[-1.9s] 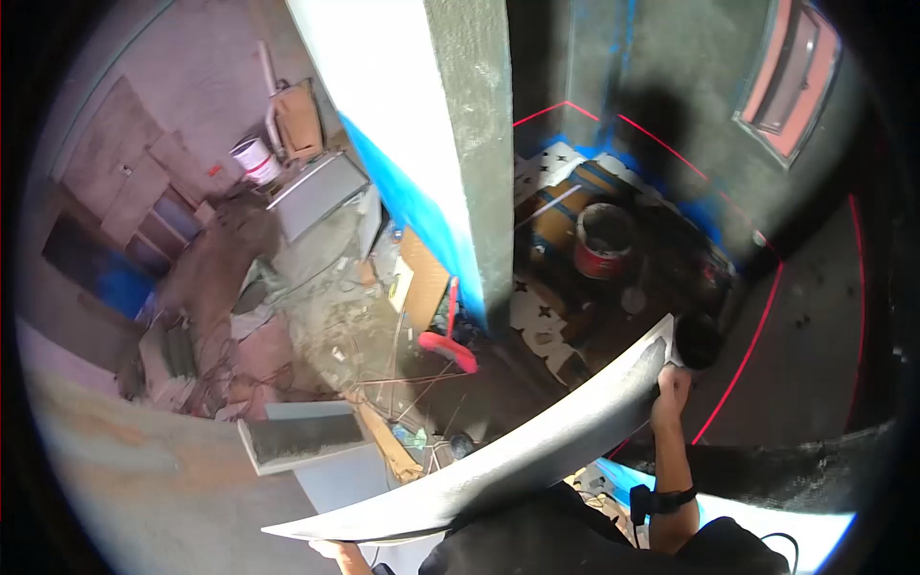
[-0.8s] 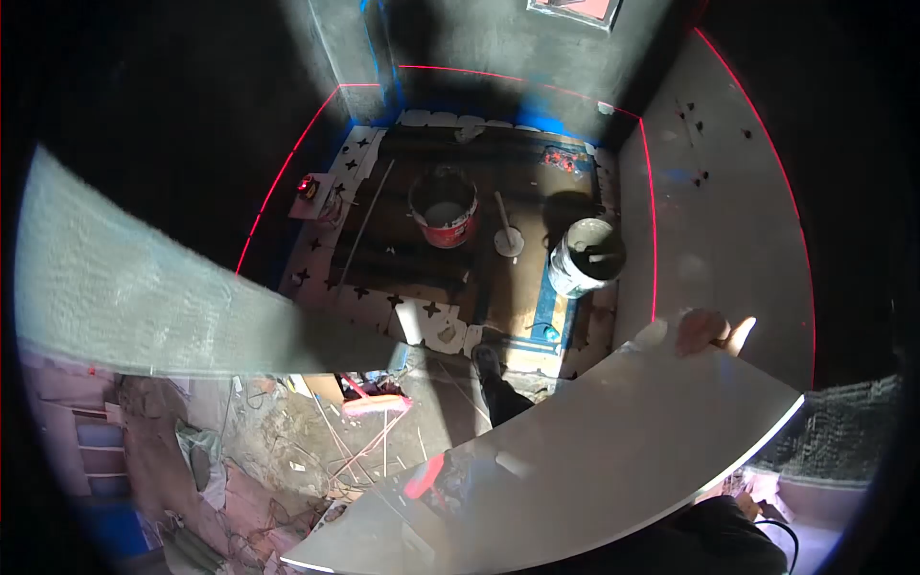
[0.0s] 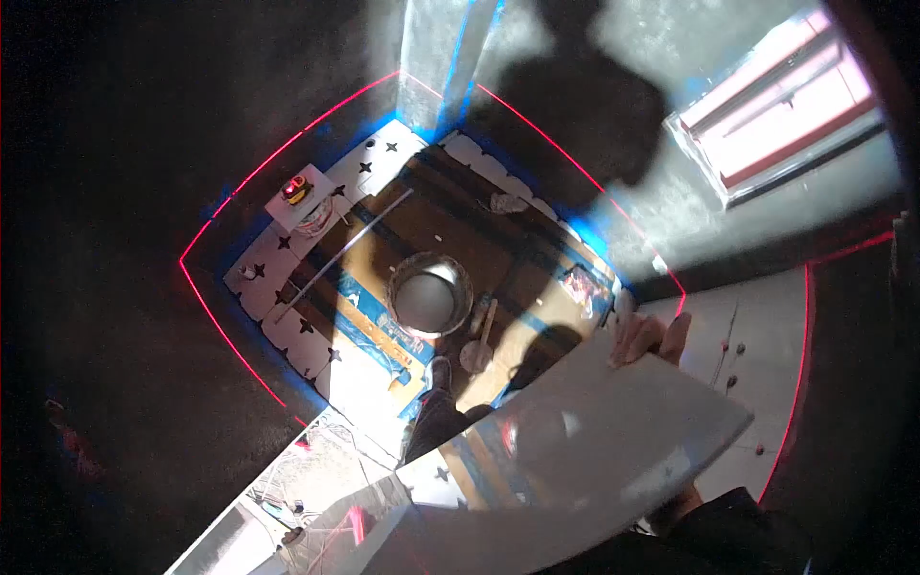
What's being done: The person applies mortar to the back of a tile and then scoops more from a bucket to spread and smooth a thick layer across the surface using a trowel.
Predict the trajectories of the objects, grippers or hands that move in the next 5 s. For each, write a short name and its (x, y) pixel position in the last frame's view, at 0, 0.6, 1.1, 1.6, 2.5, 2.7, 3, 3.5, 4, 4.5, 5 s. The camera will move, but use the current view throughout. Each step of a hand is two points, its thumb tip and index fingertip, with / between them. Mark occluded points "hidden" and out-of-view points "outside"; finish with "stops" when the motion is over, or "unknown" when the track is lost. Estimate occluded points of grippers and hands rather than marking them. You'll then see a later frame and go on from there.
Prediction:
large rectangular tile with grey-coated back: (575, 460) (545, 247) (430, 283) (450, 319) (480, 394) (496, 421) (494, 391) (454, 353) (458, 344) (484, 364) (459, 341)
left hand: (279, 467)/(291, 458) (374, 450)/(378, 437) (461, 437)/(468, 431) (478, 431)/(482, 424) (583, 415)/(583, 415) (600, 420)/(598, 421) (604, 411)/(603, 412) (546, 412)/(542, 408) (524, 410)/(522, 400) (485, 426)/(489, 419) (494, 435)/(492, 421)
right hand: (690, 342)/(648, 346) (590, 74)/(580, 97) (406, 147)/(416, 153) (390, 183)/(398, 178) (512, 387)/(498, 389) (491, 439)/(473, 450) (464, 438)/(440, 454) (448, 358)/(430, 349) (462, 335)/(440, 334) stops

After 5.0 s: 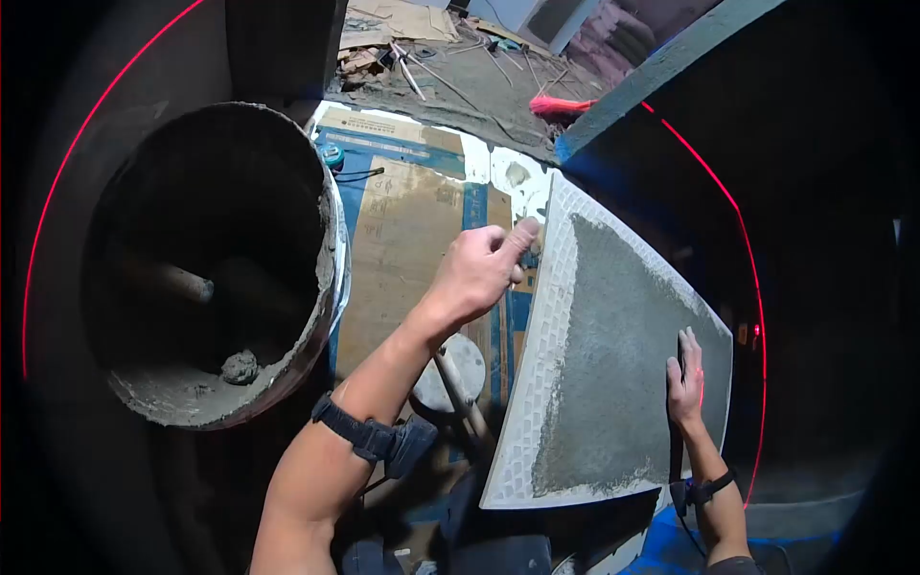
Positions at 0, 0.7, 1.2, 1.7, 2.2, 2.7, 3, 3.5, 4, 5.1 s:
large rectangular tile with grey-coated back: (630, 356) (650, 383) (674, 385) (679, 386) (668, 387) (649, 377) (646, 364) (648, 360) (647, 363) (611, 350)
wooden-handled trowel: (165, 277) (165, 277) (165, 277) (165, 277) (165, 277) (165, 277) (165, 277) (165, 277) (165, 277) (149, 262)
left hand: (532, 226)/(518, 264) (525, 493)/(493, 512) (559, 415)/(543, 399) (611, 497)/(600, 503) (598, 371)/(585, 389) (607, 466)/(599, 472) (603, 464)/(594, 479) (608, 464)/(596, 480) (606, 465)/(595, 474) (85, 194)/(95, 227)
right hand: (671, 361)/(683, 333) (647, 371)/(658, 332) (660, 388)/(676, 363) (671, 422)/(686, 395) (672, 493)/(671, 490) (704, 345)/(711, 336) (638, 221)/(636, 225) (624, 200)/(617, 185) (621, 198)/(617, 184) (171, 334)/(157, 326)

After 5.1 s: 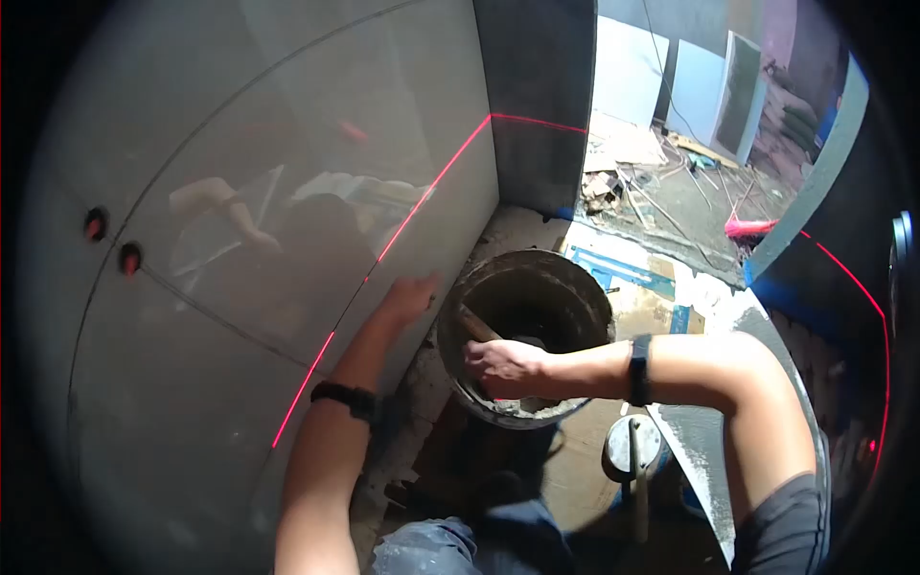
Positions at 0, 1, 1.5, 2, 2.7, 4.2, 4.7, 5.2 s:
white and green mortar bucket: (526, 335) (539, 405) (540, 419) (544, 428) (541, 410) (547, 412) (547, 414) (519, 413)
wooden-handled trowel: (477, 331) (602, 402) (568, 488) (508, 509) (571, 399) hidden (520, 439) (538, 407)
left hand: (439, 275)/(435, 295) (509, 350)/(484, 351) (512, 371)/(494, 359) (519, 396)/(494, 363) (498, 392)/(493, 351) (509, 424)/(509, 370) (496, 416)/(500, 362) (451, 423)/(451, 370)
right hand: (506, 377)/(491, 370) (618, 446)/(621, 443) (591, 513)/(595, 512) (506, 495)/(510, 509) (547, 381)/(553, 376) (546, 412)/(545, 406) (527, 469)/(524, 464) (521, 391)/(524, 389)

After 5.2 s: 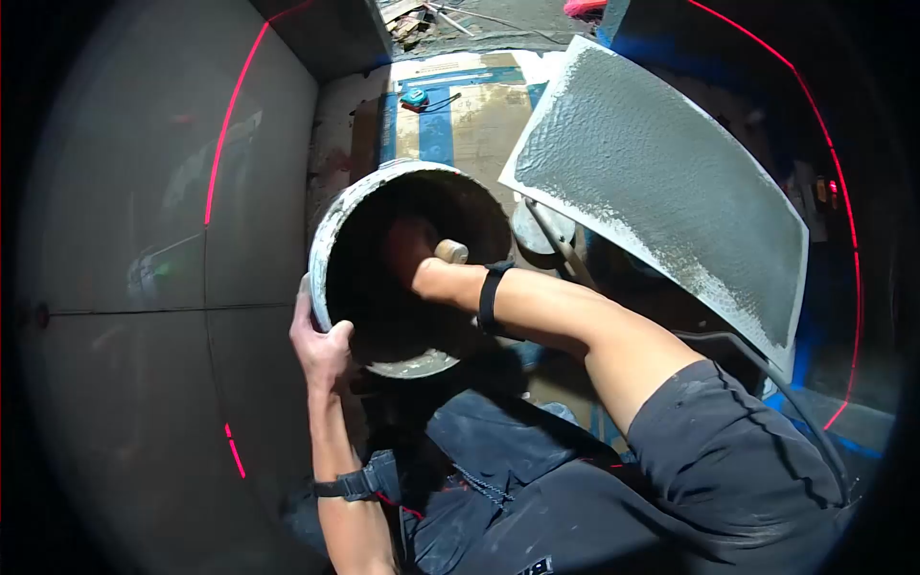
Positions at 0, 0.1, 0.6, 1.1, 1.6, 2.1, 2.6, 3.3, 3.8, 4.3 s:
white and green mortar bucket: (410, 269) (409, 270) (416, 277) (410, 272) (420, 275) (408, 270) (358, 279) (356, 285) (352, 289) (362, 288)
wooden-handled trowel: (438, 250) (453, 258) (519, 261) (475, 288) (433, 313) (470, 299) (662, 237) (459, 267) (403, 308) (424, 300)
left hand: (339, 322)/(309, 274) (341, 327)/(313, 274) (363, 334)/(336, 275) (360, 331)/(334, 271) (355, 326)/(332, 268) (332, 316)/(310, 265) (292, 321)/(280, 282) (295, 326)/(278, 287) (302, 332)/(282, 289) (319, 333)/(294, 287)
right hand: (404, 245)/(407, 242) (410, 263)/(413, 257) (459, 261)/(466, 265) (428, 306)/(430, 299) (433, 323)/(441, 318) (522, 339)/(547, 343) (686, 301)/(694, 305) (525, 326)/(528, 321) (379, 315)/(378, 306) (389, 303)/(393, 298)

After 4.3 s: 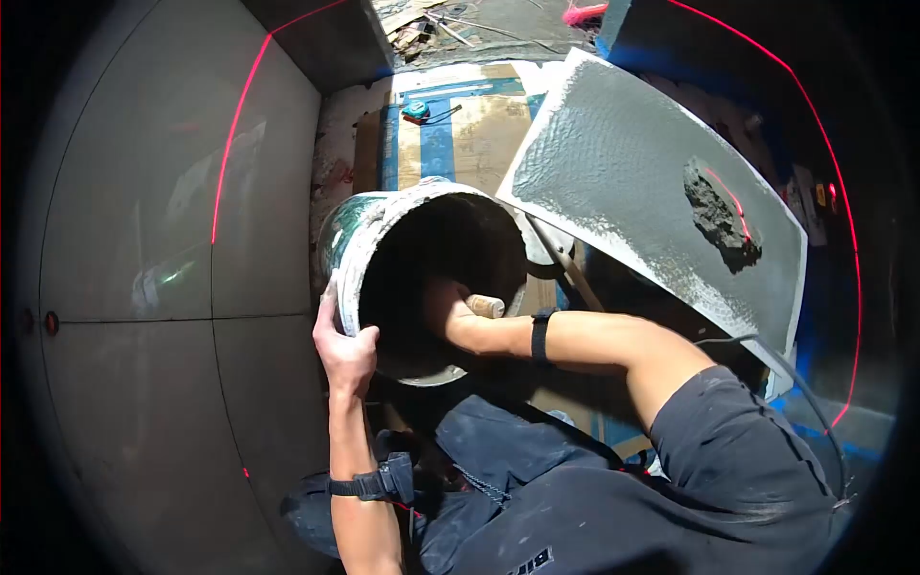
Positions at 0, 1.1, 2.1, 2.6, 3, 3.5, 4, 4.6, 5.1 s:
white and green mortar bucket: (425, 280) (421, 274) (421, 282) (408, 281) (382, 288) (353, 301) (366, 300) (361, 298) (354, 303)
wooden-handled trowel: (474, 305) hidden hidden (435, 321) (490, 303) (739, 254) (772, 240) (452, 267) hidden
left hand: (371, 330)/(343, 276) (377, 334)/(343, 278) (358, 339)/(331, 285) (340, 332)/(318, 276) (313, 330)/(299, 283) (287, 337)/(277, 296) (297, 338)/(286, 296) (316, 334)/(294, 291) (327, 350)/(300, 301)
right hand: (437, 306)/(440, 302) (440, 301)/(444, 296) (420, 329)/(431, 330) (472, 343)/(488, 345) (548, 362)/(569, 368) (752, 324)/(762, 320) (782, 327)/(793, 313) (408, 275)/(414, 274) (401, 302)/(406, 300)

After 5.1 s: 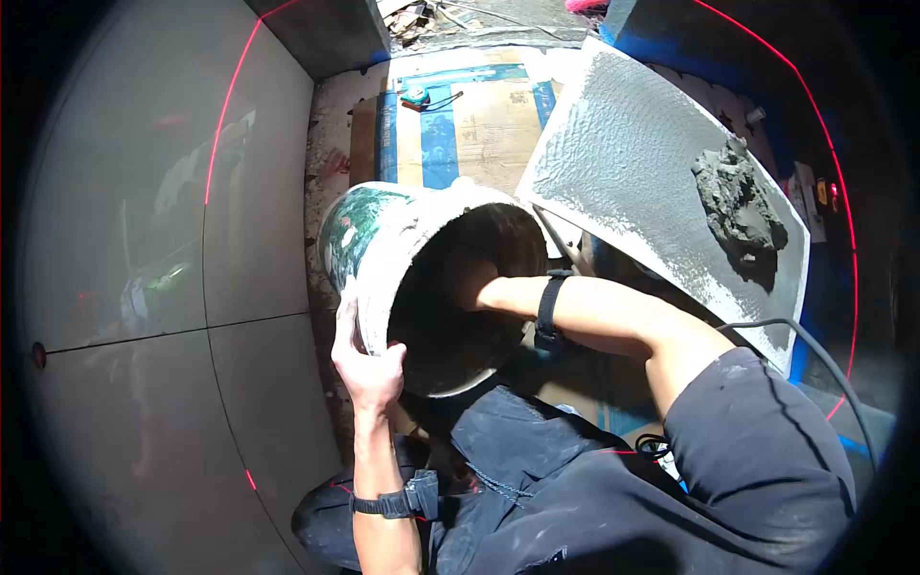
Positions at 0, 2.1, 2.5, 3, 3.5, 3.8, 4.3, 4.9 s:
white and green mortar bucket: (434, 285) (443, 68) (473, 72) (487, 65) stops
wooden-handled trowel: hidden (807, 242) (827, 249) (742, 298) (699, 278) (649, 300) (763, 365) (707, 377)
left hand: (392, 344)/(354, 287) (375, 107)/(369, 103) (414, 91)/(422, 94) (355, 181)/(362, 184) (405, 251)/(413, 241) (377, 219)/(396, 215) (422, 201)/(433, 193) (401, 201)/(417, 190)
right hand: (448, 286)/(452, 283) (807, 292)/(812, 289) (808, 317)/(813, 313) (722, 350)/(720, 355) (686, 314)/(692, 310) (640, 335)/(651, 327) (734, 416)/(730, 425) (692, 421)/(686, 433)

